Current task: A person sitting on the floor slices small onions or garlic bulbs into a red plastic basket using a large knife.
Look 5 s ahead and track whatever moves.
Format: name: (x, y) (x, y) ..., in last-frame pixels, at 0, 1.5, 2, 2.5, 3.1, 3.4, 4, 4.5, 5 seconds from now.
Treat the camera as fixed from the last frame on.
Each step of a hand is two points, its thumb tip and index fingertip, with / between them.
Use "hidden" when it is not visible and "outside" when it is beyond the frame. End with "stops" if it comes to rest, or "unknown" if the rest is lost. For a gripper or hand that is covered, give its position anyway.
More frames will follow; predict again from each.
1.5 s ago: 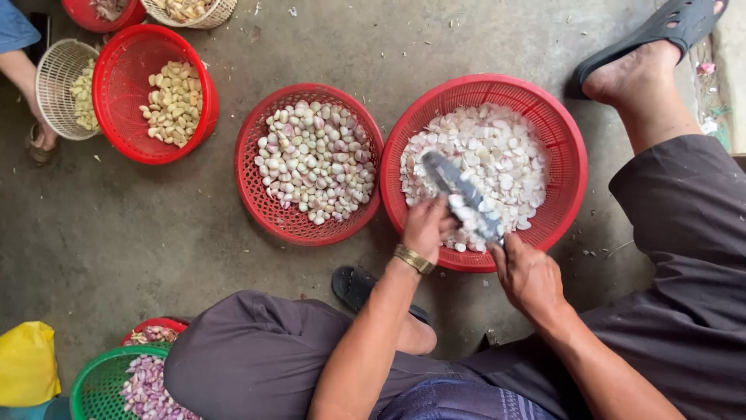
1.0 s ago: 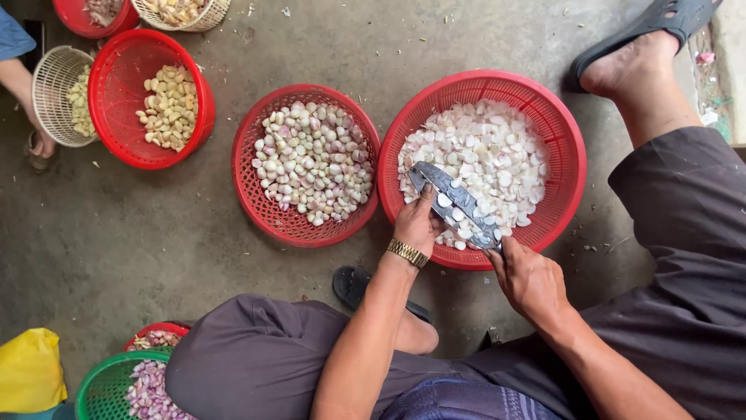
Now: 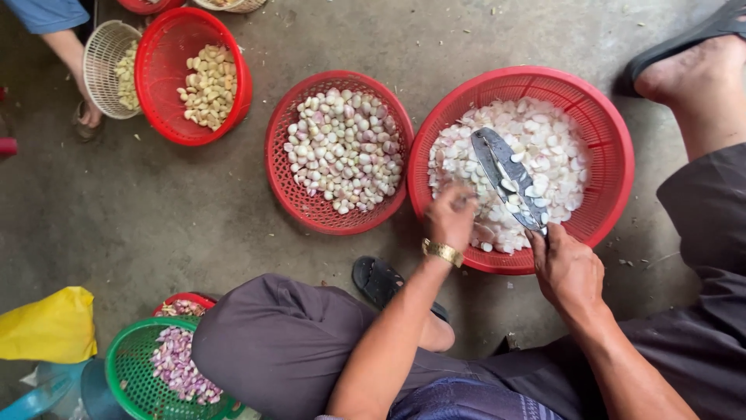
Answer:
metal slicing knife with black handle: (509, 180) (493, 189) (476, 199) (487, 199) (489, 192) (485, 200) (505, 178) (491, 194) (493, 195)
left hand: (474, 202)/(474, 193) (419, 163)/(424, 164) (450, 186)/(454, 179) (463, 163)/(473, 175) (467, 178)/(475, 196) (466, 167)/(471, 180) (493, 186)/(499, 196) (467, 175)/(472, 191) (470, 175)/(474, 182)
right hand: (533, 236)/(548, 234) (520, 244)/(529, 237) (512, 252)/(523, 242) (516, 254)/(529, 250) (520, 252)/(533, 247) (520, 256)/(532, 256) (530, 237)/(543, 239) (525, 250)/(539, 247) (526, 252)/(539, 249)

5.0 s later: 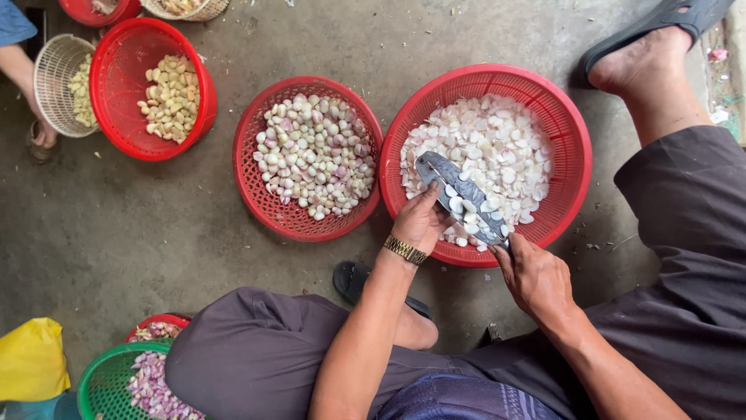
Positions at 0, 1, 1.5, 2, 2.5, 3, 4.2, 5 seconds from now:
metal slicing knife with black handle: (462, 197) (475, 176) (468, 183) (485, 168) (484, 169) (475, 179) (439, 200) (462, 183)
left hand: (437, 181)/(442, 187) (465, 205)/(468, 198) (448, 192)/(448, 188) (461, 214)/(465, 212) (419, 185)/(430, 179) (314, 181)/(317, 174) (412, 183)/(413, 178) (445, 180)/(453, 195)
right hand: (498, 251)/(511, 246) (508, 233)/(516, 210) (503, 235)/(511, 214) (508, 228)/(520, 210) (513, 233)/(527, 211) (508, 240)/(517, 220) (474, 247)/(481, 236) (489, 237)/(501, 231)

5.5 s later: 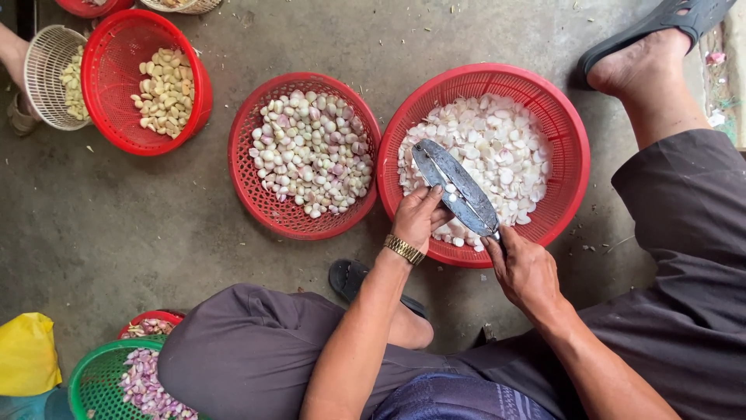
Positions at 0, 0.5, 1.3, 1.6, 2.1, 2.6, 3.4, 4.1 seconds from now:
metal slicing knife with black handle: (457, 189) (451, 198) (454, 197) (457, 192) (475, 184) (462, 187) (443, 205) (463, 179)
left hand: (441, 185)/(441, 195) (434, 177)/(433, 187) (435, 173)/(430, 186) (437, 176)/(442, 189) (271, 168)/(269, 158) (281, 184)/(277, 175) (392, 155)/(416, 158) (443, 194)/(454, 200)

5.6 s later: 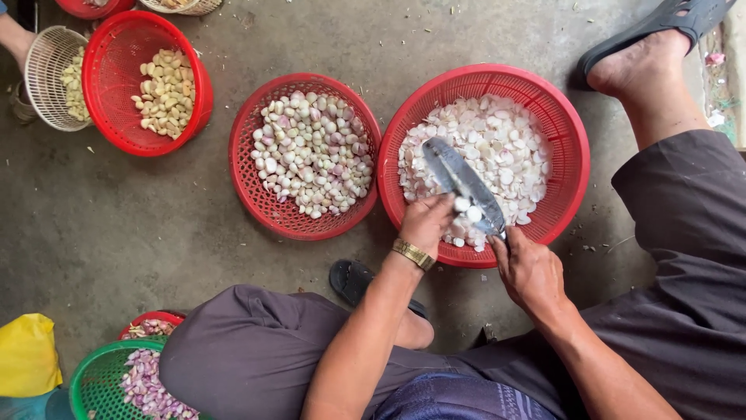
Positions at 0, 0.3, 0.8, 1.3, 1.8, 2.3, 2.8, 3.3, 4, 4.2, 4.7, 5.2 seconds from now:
metal slicing knife with black handle: (465, 187) (483, 174) (471, 184) (460, 189) (441, 202) (445, 203) (456, 190) (449, 194) (455, 197) (461, 187) (472, 181) (469, 182)
left hand: (455, 192)/(458, 198) (446, 195)/(444, 191) (296, 179)/(288, 178) (292, 167)/(296, 172) (376, 169)/(403, 169) (415, 172)/(423, 175) (433, 179)/(441, 193) (425, 178)/(433, 191) (430, 177)/(432, 189) (450, 192)/(451, 199) (390, 176)/(399, 166) (271, 178)/(267, 173)
right hand: (494, 242)/(505, 241) (509, 232)/(525, 230) (499, 239)/(512, 233) (486, 240)/(497, 233) (480, 249)/(489, 239) (479, 252)/(492, 253) (487, 242)/(501, 246) (484, 245)/(497, 243) (488, 252)/(502, 249) (490, 243)/(503, 238) (499, 238)/(514, 237) (494, 237)/(509, 236)

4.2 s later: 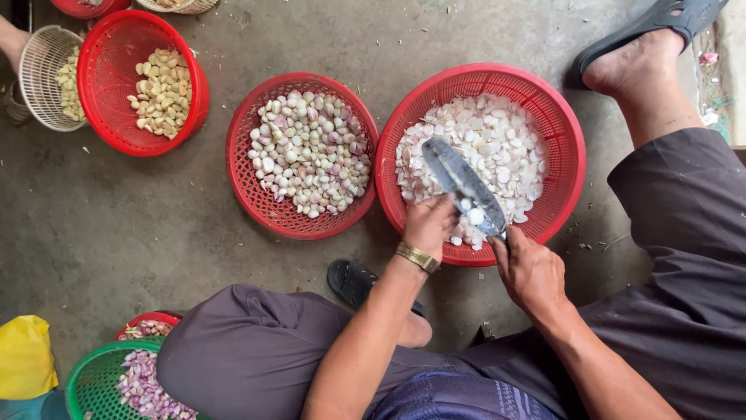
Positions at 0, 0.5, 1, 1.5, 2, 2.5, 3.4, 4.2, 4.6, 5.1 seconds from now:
metal slicing knife with black handle: (465, 187) (476, 181) (473, 181) (460, 186) (463, 183) (468, 179) (473, 174) (468, 181) (455, 200) (467, 179)
small peeled shallot: hidden hidden hidden (271, 169) (410, 173) (460, 205) (466, 201) hidden hidden hidden
left hand: (454, 192)/(455, 199) (393, 175)/(403, 166) (272, 177)/(268, 172) (277, 172)/(270, 164) (382, 164)/(406, 163) (450, 190)/(457, 191) (457, 191)/(465, 193) (460, 194)/(465, 205) (436, 185)/(440, 181) (462, 192)/(466, 204)
right hand: (494, 243)/(507, 238) (503, 238)/(518, 237) (499, 237)/(513, 236) (484, 237)/(495, 233) (490, 238)/(502, 237) (493, 231)/(507, 238) (497, 228)/(510, 237) (494, 236)/(507, 243) (489, 252)/(505, 257) (492, 232)/(507, 239)

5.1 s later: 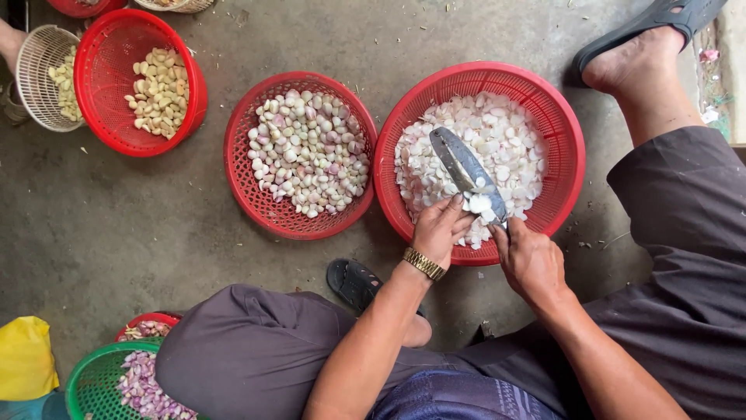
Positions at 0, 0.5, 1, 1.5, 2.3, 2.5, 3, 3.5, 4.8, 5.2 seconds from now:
metal slicing knife with black handle: (469, 176) (460, 196) (480, 170) (481, 176) (478, 180) (475, 180) (464, 181) (444, 196) (464, 191) (466, 188)
left hand: (464, 190)/(468, 201) (437, 180)/(441, 196) (444, 198)/(453, 190) (430, 195)/(419, 202) (295, 177)/(299, 161) (299, 179)/(297, 172) (363, 150)/(367, 138) (408, 186)/(409, 179) (445, 199)/(454, 196) (449, 195)/(457, 201)
right hand: (494, 230)/(509, 237) (493, 247)/(510, 251) (504, 226)/(516, 231) (505, 235)/(520, 240) (502, 237)/(516, 242) (500, 237)/(512, 238) (488, 236)/(496, 235) (482, 249)/(490, 239) (494, 245)/(508, 249) (496, 242)/(510, 249)

